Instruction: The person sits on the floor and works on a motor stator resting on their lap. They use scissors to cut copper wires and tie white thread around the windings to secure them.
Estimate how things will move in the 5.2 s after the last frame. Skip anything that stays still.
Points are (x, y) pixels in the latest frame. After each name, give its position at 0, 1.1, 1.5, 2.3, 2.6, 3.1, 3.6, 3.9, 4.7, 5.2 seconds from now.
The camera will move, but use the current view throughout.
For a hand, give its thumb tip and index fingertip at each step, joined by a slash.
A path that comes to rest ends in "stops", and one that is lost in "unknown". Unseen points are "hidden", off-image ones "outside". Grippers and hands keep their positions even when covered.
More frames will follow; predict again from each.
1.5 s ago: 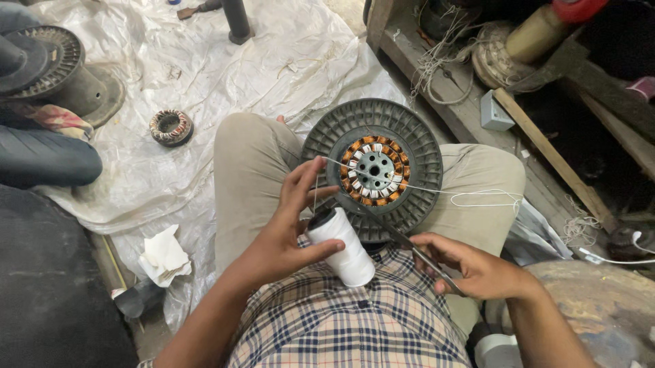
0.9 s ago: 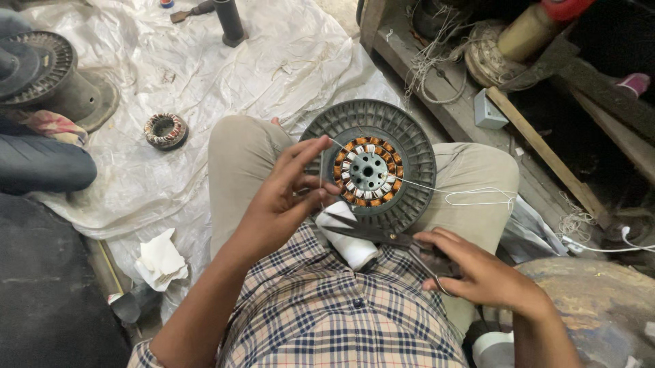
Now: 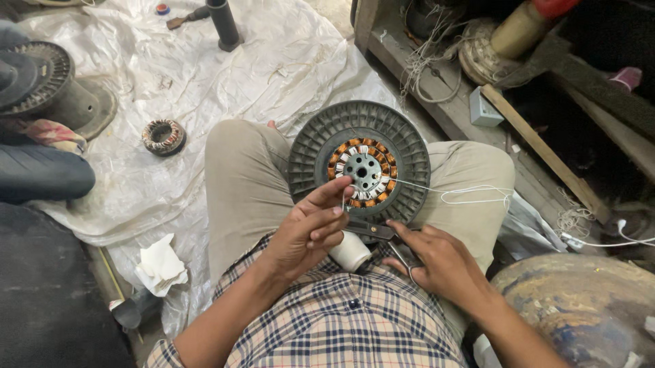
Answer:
spool of white thread: (348, 250) (348, 250) (348, 250) (348, 250) (338, 244) (338, 242) (337, 243) (339, 244) (343, 248) (343, 248)
left hand: (335, 213)/(347, 182) (336, 228)/(346, 197) (304, 221)/(316, 191) (325, 234)/(320, 195) (324, 231)/(320, 197) (324, 232)/(320, 205) (327, 232)/(331, 207) (329, 234)/(329, 209) (333, 245)/(328, 215) (333, 244)/(327, 216)
right hand: (387, 266)/(389, 217) (387, 270)/(393, 223) (385, 264)/(392, 214) (386, 263)/(392, 216) (384, 263)/(389, 217) (394, 251)/(395, 209) (386, 249)/(392, 215) (386, 249)/(394, 216) (382, 252)/(396, 223) (379, 251)/(392, 223)

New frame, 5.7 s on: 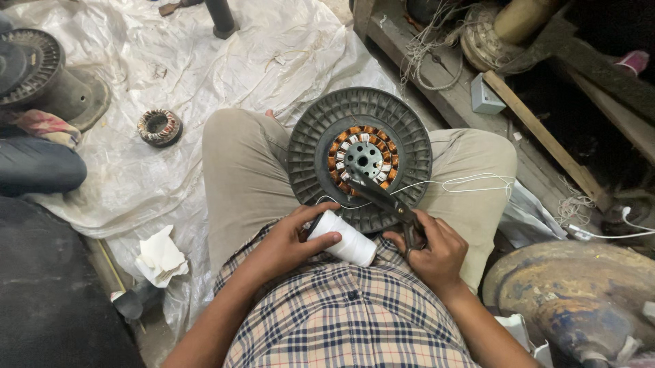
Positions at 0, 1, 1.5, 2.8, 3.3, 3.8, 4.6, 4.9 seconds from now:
metal scissors: (398, 211) (412, 192) (407, 188) (429, 199) (328, 232) (157, 196) (209, 203) (209, 203)
spool of white thread: (343, 239) (347, 229) (345, 231) (180, 245) (185, 244) stops
left hand: (335, 241)/(337, 209) (298, 229)/(281, 188) (333, 256)/(330, 206) (179, 252)/(137, 257) (270, 223)/(300, 202) (168, 183)/(153, 180) (234, 235)/(230, 216) (280, 253)/(287, 241)
right hand: (386, 234)/(413, 209) (395, 227)/(418, 196) (397, 227)/(417, 196) (405, 220)/(421, 197) (312, 278)/(322, 213) (389, 226)/(387, 217) (376, 226)/(375, 213) (335, 240)/(323, 229)

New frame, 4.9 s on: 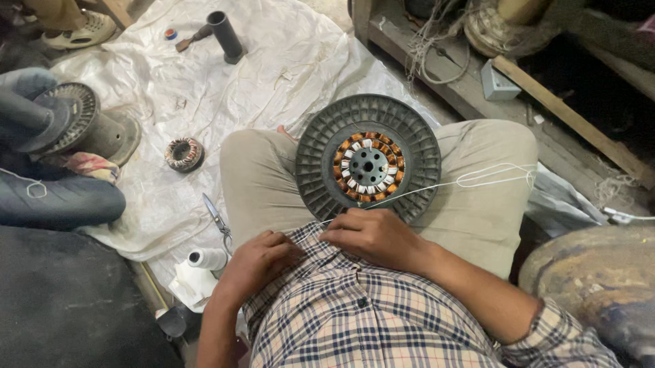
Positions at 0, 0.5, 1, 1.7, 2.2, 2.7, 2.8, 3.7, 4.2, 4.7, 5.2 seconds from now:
length of white thread: (440, 185) (436, 184) (482, 233) (463, 232) (465, 232) (465, 230) (464, 231) (470, 234) (465, 232) stops
left hand: (292, 264)/(297, 252) (305, 295)/(301, 306) (330, 172)/(335, 171) (371, 193)/(373, 192) (338, 123)/(342, 117) (344, 119)/(342, 113) (359, 119)/(357, 107) (388, 177)/(375, 170) (374, 174)/(360, 165) (358, 167)/(352, 162) (359, 166)/(361, 159)
right hand: (340, 247)/(326, 237) (363, 317)/(339, 228) (594, 202)/(620, 194) (383, 196)/(388, 187) (394, 189)/(386, 182) (392, 189)/(385, 182) (393, 188)/(386, 181) (397, 188)/(396, 179) (387, 195)/(382, 195) (380, 200)/(375, 196) (373, 208)/(367, 206)

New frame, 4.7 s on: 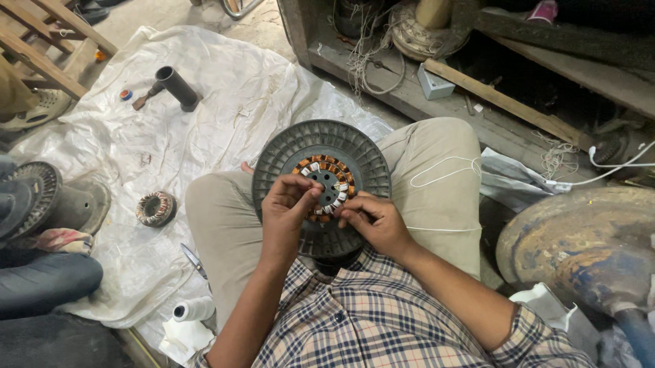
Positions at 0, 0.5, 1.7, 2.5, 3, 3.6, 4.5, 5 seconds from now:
left hand: (315, 189)/(309, 184) (316, 188)/(317, 180) (358, 254)/(354, 247) (335, 212)/(337, 208) (333, 218)/(332, 214) (328, 215)/(325, 213) (333, 214)/(331, 211) (334, 217)/(333, 212)
right hand: (343, 216)/(338, 213) (338, 225)/(333, 224) (374, 189)/(373, 189) (343, 219)/(346, 217) stops

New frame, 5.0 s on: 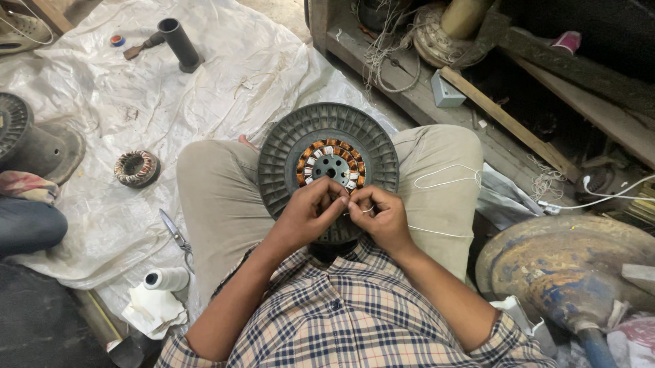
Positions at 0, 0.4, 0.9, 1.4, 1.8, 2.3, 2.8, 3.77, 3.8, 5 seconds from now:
left hand: (344, 201)/(342, 196) (344, 200)/(342, 197) (344, 198)/(343, 195) (344, 200)/(342, 195) (344, 200)/(343, 194) (343, 202)/(337, 186) (343, 203)/(328, 188) (339, 201)/(324, 190) (339, 202)/(324, 190) (336, 196)/(326, 185)

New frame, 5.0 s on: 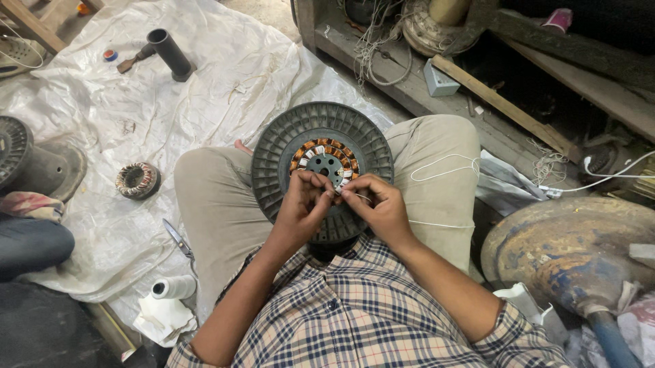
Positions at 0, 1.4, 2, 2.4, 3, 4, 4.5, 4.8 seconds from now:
left hand: (331, 195)/(319, 185) (335, 197)/(324, 187) (338, 200)/(336, 180) (337, 198)/(338, 190) (337, 196)/(338, 189) (343, 206)/(351, 197) (331, 204)/(340, 199) (347, 206)/(345, 192)
right hand: (346, 197)/(346, 193) (344, 201)/(343, 194) (348, 196)/(347, 192) (346, 198)/(346, 192) (343, 202)/(344, 192) (359, 191)/(356, 191) (360, 187)/(360, 187) (360, 186)/(358, 186)

